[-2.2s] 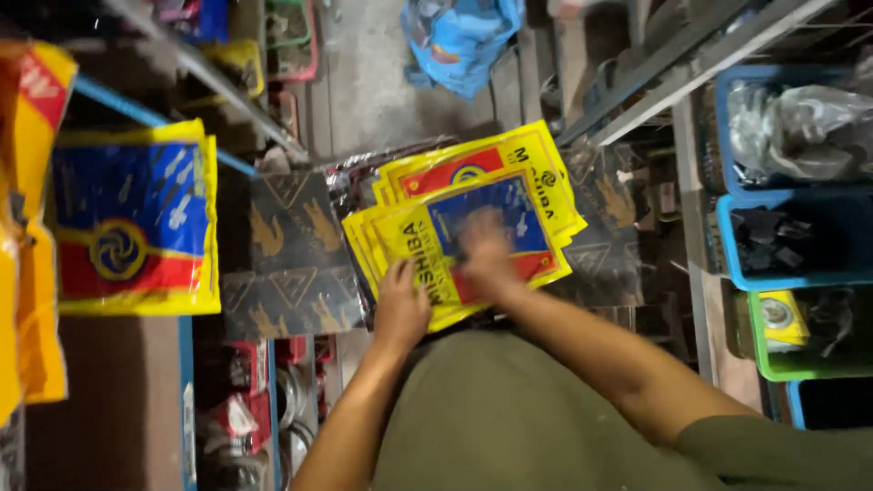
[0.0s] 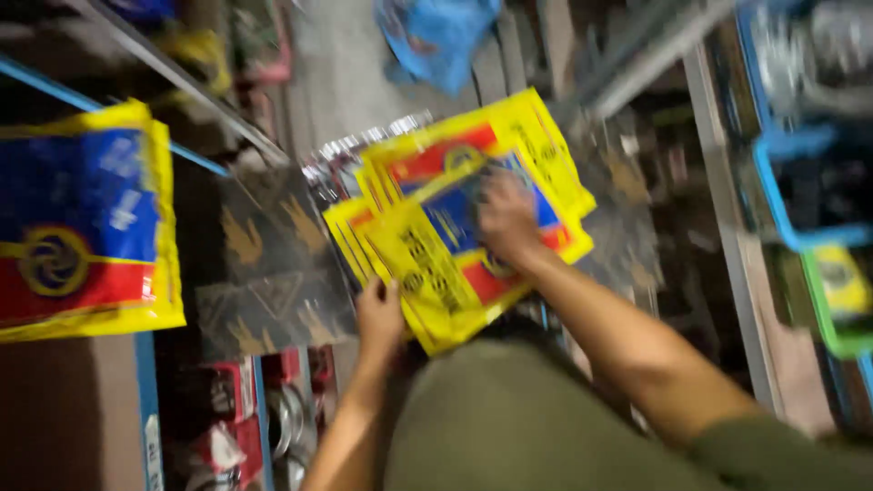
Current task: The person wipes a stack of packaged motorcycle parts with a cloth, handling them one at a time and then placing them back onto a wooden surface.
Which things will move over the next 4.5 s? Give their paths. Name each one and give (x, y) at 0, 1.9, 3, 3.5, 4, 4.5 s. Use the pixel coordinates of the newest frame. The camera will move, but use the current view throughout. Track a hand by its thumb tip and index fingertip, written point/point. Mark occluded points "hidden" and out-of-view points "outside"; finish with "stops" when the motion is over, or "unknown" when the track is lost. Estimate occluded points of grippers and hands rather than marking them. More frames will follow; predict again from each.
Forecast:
dark blue-grey cloth: (488, 198) (541, 231) (429, 211) (373, 266) (384, 236) (378, 225)
yellow Mishiba parts packet: (475, 254) (448, 211) (428, 240) (438, 266) (396, 250) (396, 249)
left hand: (392, 284)/(388, 278) (373, 239)/(383, 243) (422, 319)/(409, 287) (418, 343)/(407, 310) (384, 323)/(368, 292) (390, 320)/(368, 287)
right hand: (470, 219)/(473, 201) (557, 241)/(553, 210) (441, 212)/(429, 186) (392, 282)/(365, 257) (395, 251)/(376, 227) (391, 244)/(371, 211)

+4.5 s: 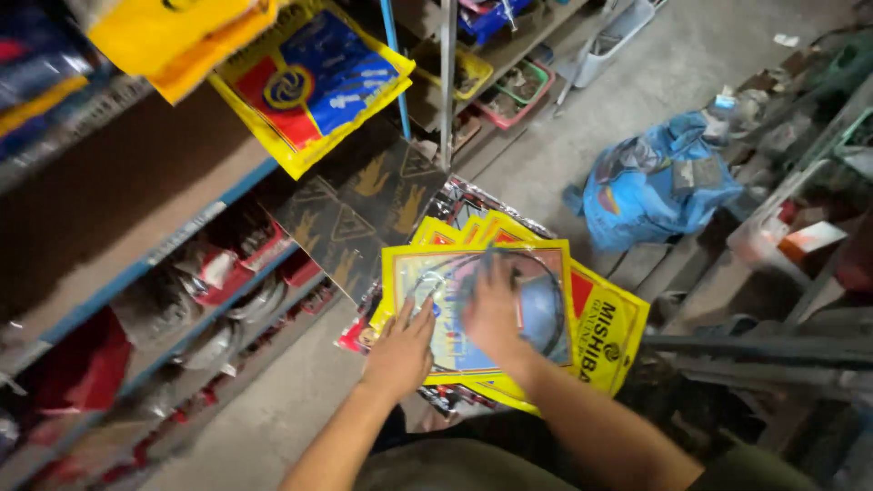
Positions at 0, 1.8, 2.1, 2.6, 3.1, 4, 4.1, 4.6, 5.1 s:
dark blue-grey cloth: (477, 284) (544, 266) (467, 346) (460, 314) (429, 292) (676, 359) (566, 345) (541, 268) (536, 257)
yellow Mishiba parts packet: (476, 311) (480, 320) (495, 321) (488, 315) (503, 309) (537, 292) (528, 298) (482, 310) (489, 307)
left hand: (427, 354)/(433, 317) (451, 370)/(447, 324) (444, 379)/(446, 328) (430, 389)/(446, 357) (423, 317)/(405, 311) (484, 377)/(505, 367) (459, 401)/(478, 386) (410, 395)/(424, 380) (398, 324)/(389, 295)
right hand: (472, 305)/(482, 271) (525, 278)/(538, 253) (472, 359)/(470, 324) (469, 340)/(467, 311) (428, 313)/(433, 298) (670, 362)/(696, 311) (564, 357)/(574, 317) (524, 278)/(542, 253) (526, 275)/(528, 249)

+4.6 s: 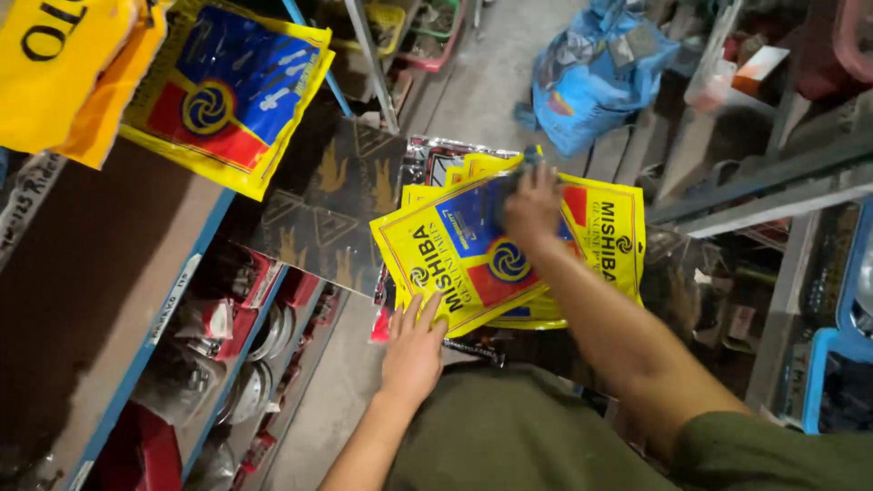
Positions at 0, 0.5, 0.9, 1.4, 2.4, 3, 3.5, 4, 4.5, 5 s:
dark blue-grey cloth: (518, 188) (510, 180) (501, 260) (566, 266) hidden hidden hidden (513, 255) (479, 234) (532, 234)
yellow Mishiba parts packet: (475, 248) (480, 242) (449, 235) (435, 244) (251, 149) (255, 123) (224, 88) stops
yellow Mishiba parts packet: (589, 239) (589, 239) (589, 239) (589, 239) (589, 239) (589, 239) (589, 239) (590, 203) (566, 224) (528, 251)
left hand: (433, 347)/(442, 329) (400, 288)/(381, 264) (431, 282)/(395, 287) (417, 290)/(407, 293) (284, 236)/(292, 229) (247, 200)/(261, 217) (423, 257)/(414, 245) (488, 257)/(468, 225) (483, 255)/(456, 238) (449, 307)/(430, 260)
right hand: (505, 204)/(514, 174) (506, 200)/(500, 174) (513, 272)/(505, 245) (580, 262)/(568, 251) (375, 111)/(370, 95) (323, 70)/(324, 55) (484, 191)/(490, 177) (511, 265)/(528, 231) (501, 236)/(518, 216) (537, 242)/(549, 237)

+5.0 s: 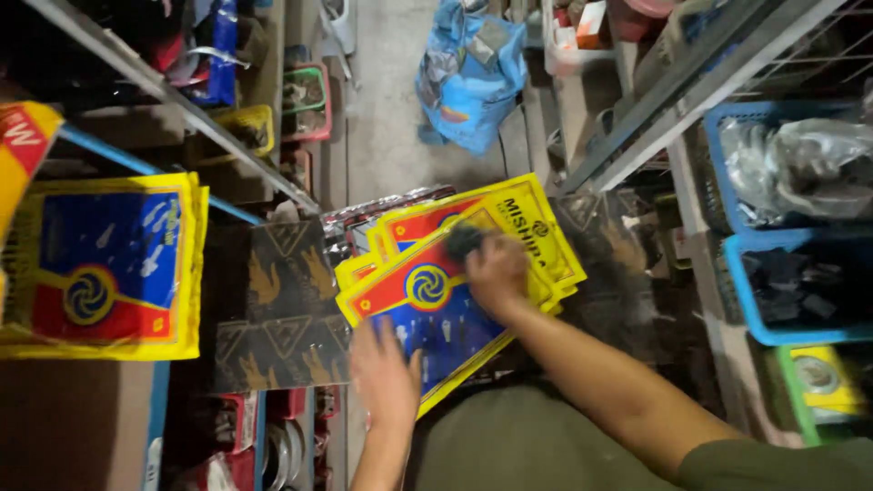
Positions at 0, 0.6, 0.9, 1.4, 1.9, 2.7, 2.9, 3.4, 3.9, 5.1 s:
dark blue-grey cloth: (467, 247) (382, 277) (465, 228) (434, 286) (404, 265) (513, 237) (458, 282) (484, 243) (490, 207) (418, 272)
yellow Mishiba parts packet: (447, 300) (461, 285) (465, 295) (463, 273) (462, 261) (460, 283) (461, 276) (463, 284) (456, 283) (471, 277)
left hand: (418, 353)/(379, 318) (427, 341)/(410, 308) (424, 364)/(410, 314) (424, 342)/(408, 301) (418, 334)/(401, 297) (428, 333)/(401, 287) (429, 332)/(400, 277) (434, 336)/(400, 276) (435, 338)/(397, 281) (449, 340)/(394, 286)
right hand: (474, 254)/(484, 243) (400, 279)/(388, 258) (466, 247)/(463, 220) (446, 302)/(435, 277) (415, 286)/(397, 266) (509, 258)/(510, 229) (464, 298)/(454, 274) (483, 268)/(481, 239) (498, 228)/(505, 210) (415, 294)/(412, 266)

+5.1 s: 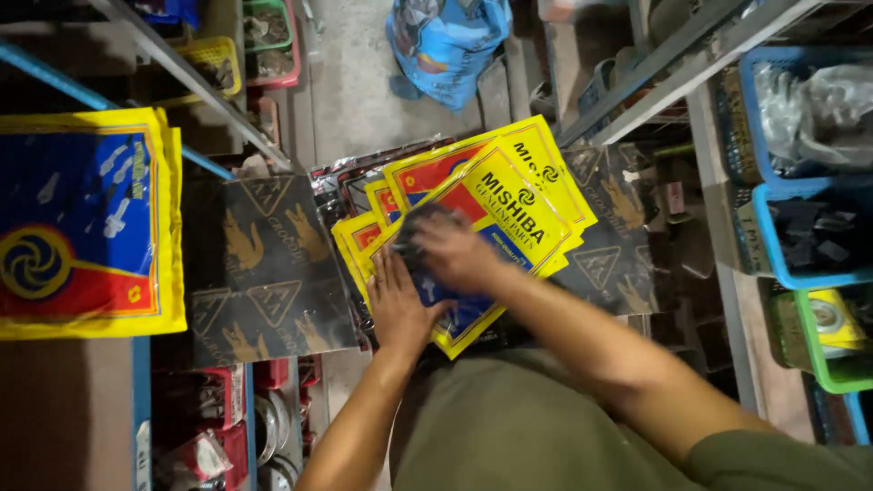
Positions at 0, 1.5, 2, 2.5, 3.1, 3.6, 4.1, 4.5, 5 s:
dark blue-grey cloth: (421, 237) (525, 227) (516, 175) (428, 202) (464, 323) (466, 294) (394, 248) (471, 172) (485, 250)
yellow Mishiba parts packet: (467, 245) (462, 255) (463, 255) (474, 242) (469, 263) (468, 259) (461, 256) (469, 256) (472, 271)
left hand: (453, 306)/(396, 253) (428, 322)/(398, 288) (428, 320)/(397, 295) (438, 306)/(410, 284) (450, 280)/(432, 251) (445, 322)/(450, 296) (441, 344)/(439, 323) (463, 344)/(461, 312) (399, 284)/(401, 285)
right hand: (419, 260)/(414, 232) (508, 260)/(522, 227) (506, 208)/(512, 175) (439, 215)/(426, 198) (467, 328)/(455, 305) (481, 298)/(458, 277) (422, 279)/(421, 263) (484, 206)/(481, 176) (552, 267)/(522, 251)

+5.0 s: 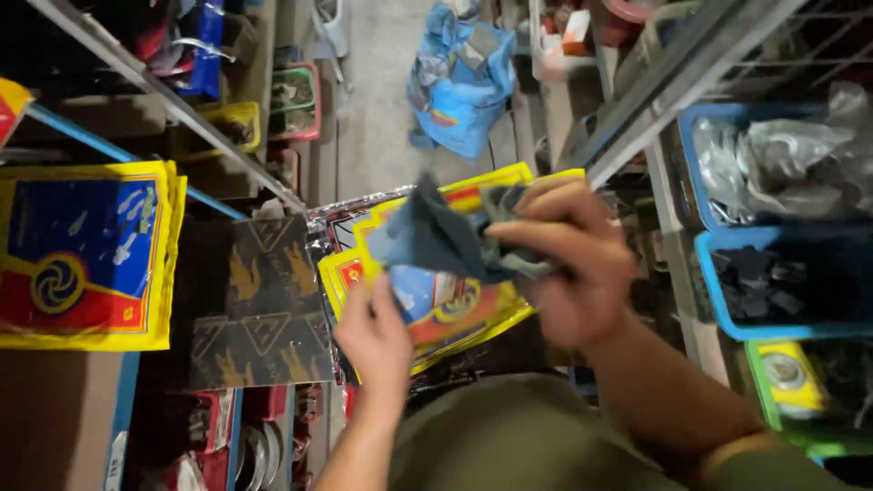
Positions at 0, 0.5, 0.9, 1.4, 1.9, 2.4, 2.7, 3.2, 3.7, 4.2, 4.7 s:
dark blue-grey cloth: (450, 237) (456, 251) (361, 281) (445, 236) (537, 236) (440, 243) (383, 274) (507, 227) (389, 239) (439, 183) (484, 238)
yellow Mishiba parts packet: (457, 273) (429, 274) (439, 266) (436, 275) (442, 267) (448, 265) (439, 271) (434, 278) (437, 246) (433, 270) (440, 268)
left hand: (389, 280)/(392, 282) (419, 322)/(392, 293) (418, 324)/(395, 307) (407, 292)/(388, 269) (406, 269)/(381, 244) (399, 271)/(382, 253) (442, 353)/(423, 314) (438, 339)/(437, 316) (359, 246)/(354, 228) (379, 266)/(371, 242) (372, 259)/(369, 244)
right hand: (508, 255)/(483, 241) (472, 242)/(466, 221) (374, 283)/(363, 250) (454, 230)/(470, 217) (512, 257)/(521, 230) (446, 244)/(439, 224) (391, 264)/(390, 237) (519, 231)/(516, 210) (409, 250)/(395, 224) (446, 192)/(453, 170) (488, 249)/(485, 226)

